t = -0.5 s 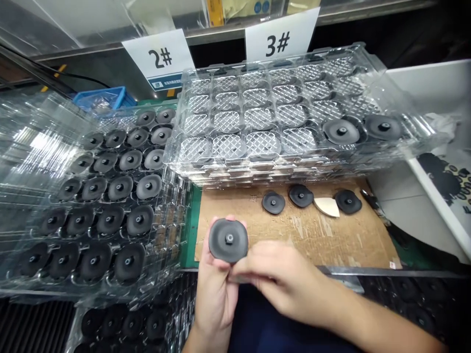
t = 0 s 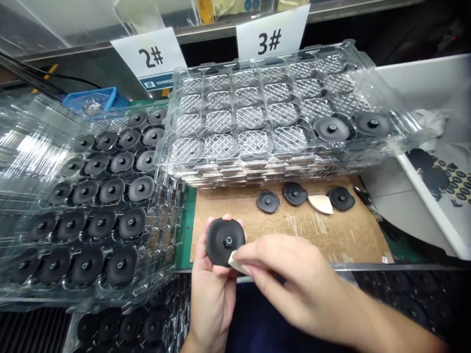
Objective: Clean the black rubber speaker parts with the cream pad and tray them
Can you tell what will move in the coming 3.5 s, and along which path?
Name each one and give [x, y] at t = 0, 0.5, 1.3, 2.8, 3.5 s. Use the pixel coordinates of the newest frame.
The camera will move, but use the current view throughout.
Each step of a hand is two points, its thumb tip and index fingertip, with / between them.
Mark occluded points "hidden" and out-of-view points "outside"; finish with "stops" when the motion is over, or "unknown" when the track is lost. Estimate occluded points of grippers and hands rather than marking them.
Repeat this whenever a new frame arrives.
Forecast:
black rubber speaker part: [226, 242] [233, 242] [226, 228] [226, 241] [225, 230]
cream wedge pad: [237, 261] [250, 258] [273, 228] [242, 235] [257, 241]
left hand: [231, 256]/[214, 222] [235, 253]/[219, 221] [213, 235]/[214, 214] [225, 254]/[211, 229] [218, 239]/[212, 217]
right hand: [254, 259]/[238, 253] [256, 253]/[242, 253] [270, 222]/[263, 207] [249, 249]/[237, 246] [260, 236]/[252, 231]

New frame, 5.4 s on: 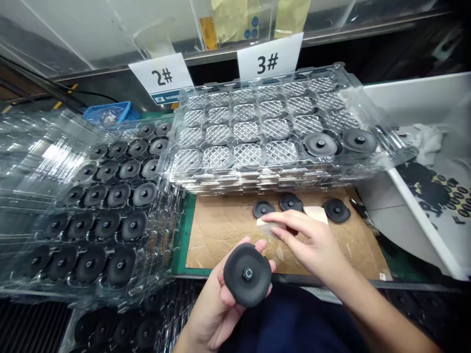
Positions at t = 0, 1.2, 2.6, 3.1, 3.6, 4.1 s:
black rubber speaker part: [247, 275] hidden [237, 282] [236, 306] [204, 301] [234, 288]
cream wedge pad: [266, 226] hidden [254, 273] [198, 290] [220, 243] [220, 243]
right hand: [273, 232]/[260, 225] [231, 289]/[205, 295] [260, 282]/[240, 273] [231, 280]/[210, 279] [236, 233]/[230, 228] [253, 281]/[249, 274]

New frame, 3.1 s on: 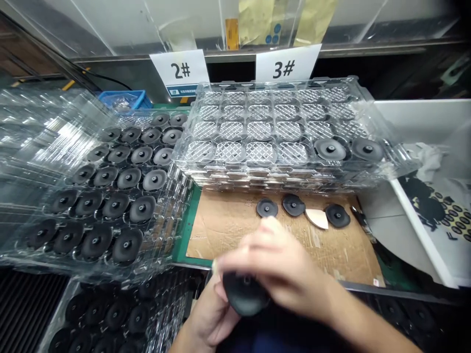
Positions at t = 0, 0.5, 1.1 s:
black rubber speaker part: [246, 287] [215, 281] [242, 274]
cream wedge pad: [216, 266] [228, 234] [228, 234]
left hand: [235, 283]/[252, 254] [189, 271]/[228, 253] [248, 300]/[213, 247]
right hand: [246, 261]/[226, 258] [242, 227]/[236, 222] [260, 269]/[256, 264]

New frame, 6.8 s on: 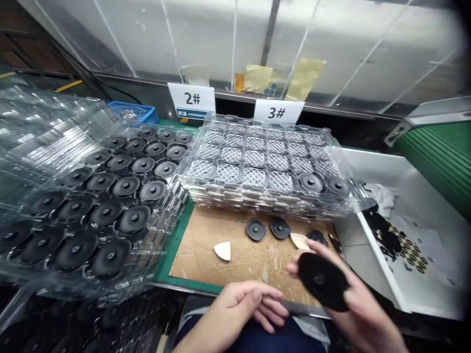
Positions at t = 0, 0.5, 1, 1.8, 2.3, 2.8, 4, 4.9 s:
black rubber speaker part: [322, 280] [206, 297] [177, 271] [208, 269] [248, 274] hidden [247, 271] [235, 268]
cream wedge pad: [223, 251] [223, 251] [218, 262] [198, 282] [262, 268] [248, 274] [252, 256] [255, 269]
left hand: [262, 289]/[282, 299] [187, 281]/[224, 284] [160, 276]/[180, 258] [207, 274]/[212, 248] [241, 288]/[243, 248] unknown
right hand: [329, 296]/[297, 249] [217, 291]/[204, 268] [215, 264]/[211, 255] [210, 284]/[193, 271] [273, 287]/[256, 275] [284, 274]/[266, 276] [271, 265]/[262, 244] [262, 287]/[249, 273]

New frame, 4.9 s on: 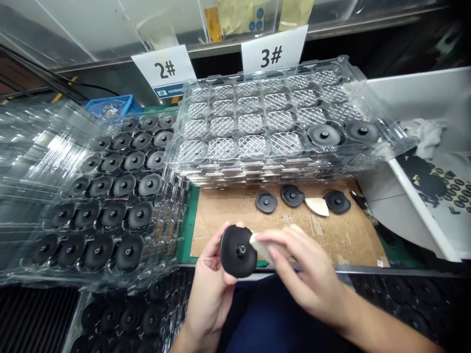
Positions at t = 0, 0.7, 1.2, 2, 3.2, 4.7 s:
black rubber speaker part: [239, 251] [242, 246] [233, 231] [231, 243] [225, 236] [244, 242]
cream wedge pad: [263, 246] [261, 252] [268, 255] [249, 239] [257, 240] [268, 233]
left hand: [245, 273]/[225, 228] [244, 255]/[227, 222] [219, 239]/[226, 215] [233, 262]/[217, 224] [221, 248]/[215, 218] [232, 254]/[232, 220]
right hand: [271, 267]/[254, 255] [274, 265]/[256, 253] [272, 250]/[264, 246] [257, 258]/[239, 248] [261, 241]/[250, 237] [274, 241]/[257, 228]

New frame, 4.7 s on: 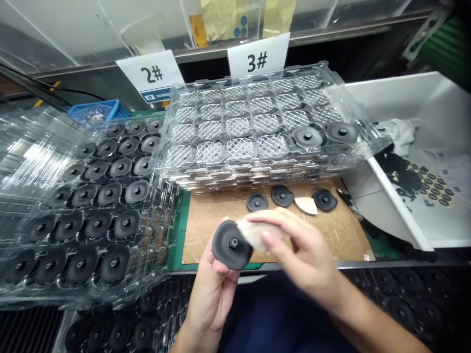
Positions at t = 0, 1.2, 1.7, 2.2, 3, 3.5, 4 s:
black rubber speaker part: [233, 244] [241, 263] [245, 271] [241, 296] [224, 249] [230, 266] hidden
cream wedge pad: [255, 234] hidden hidden hidden [210, 267] [247, 252] [223, 270]
left hand: [220, 257]/[222, 223] [220, 274]/[241, 235] [244, 268]/[247, 259] [230, 273]/[237, 242] [219, 258]/[221, 233] [229, 278]/[225, 238] unknown
right hand: [261, 242]/[245, 230] [265, 245]/[257, 243] [248, 251]/[230, 249] [231, 273]/[209, 279] [226, 271]/[206, 260] [253, 265]/[234, 257] [232, 274]/[216, 282]

